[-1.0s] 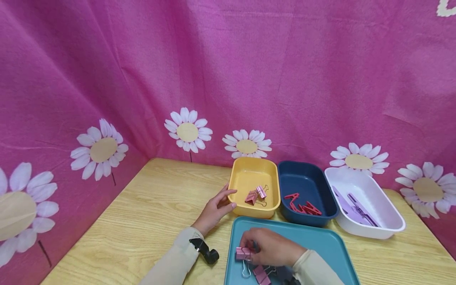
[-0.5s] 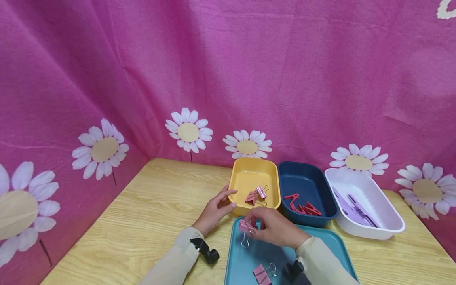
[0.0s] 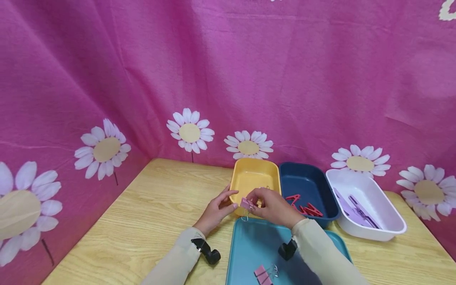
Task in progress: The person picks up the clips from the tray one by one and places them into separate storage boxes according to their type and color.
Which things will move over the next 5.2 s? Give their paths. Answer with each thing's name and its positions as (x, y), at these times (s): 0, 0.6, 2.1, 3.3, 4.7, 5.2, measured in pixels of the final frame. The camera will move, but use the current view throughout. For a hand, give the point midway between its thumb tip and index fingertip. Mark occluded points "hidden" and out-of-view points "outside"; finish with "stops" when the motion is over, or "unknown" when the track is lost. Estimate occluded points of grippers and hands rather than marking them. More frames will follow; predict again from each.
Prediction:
pink binder clip: (247, 205) (247, 192) (243, 201) stops
right hand: (248, 204) (248, 192) (255, 194) (272, 240) (260, 273) (260, 276)

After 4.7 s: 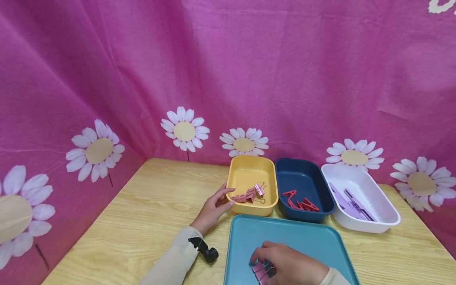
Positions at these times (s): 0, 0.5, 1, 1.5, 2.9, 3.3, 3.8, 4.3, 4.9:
large pink binder clip: (261, 273) (260, 272) hidden hidden (255, 270) (256, 273) (258, 263) (261, 245) (263, 214)
right hand: (257, 270) (257, 273) (254, 268) (254, 268) (252, 270) (253, 270) (254, 260) (257, 242) (261, 214)

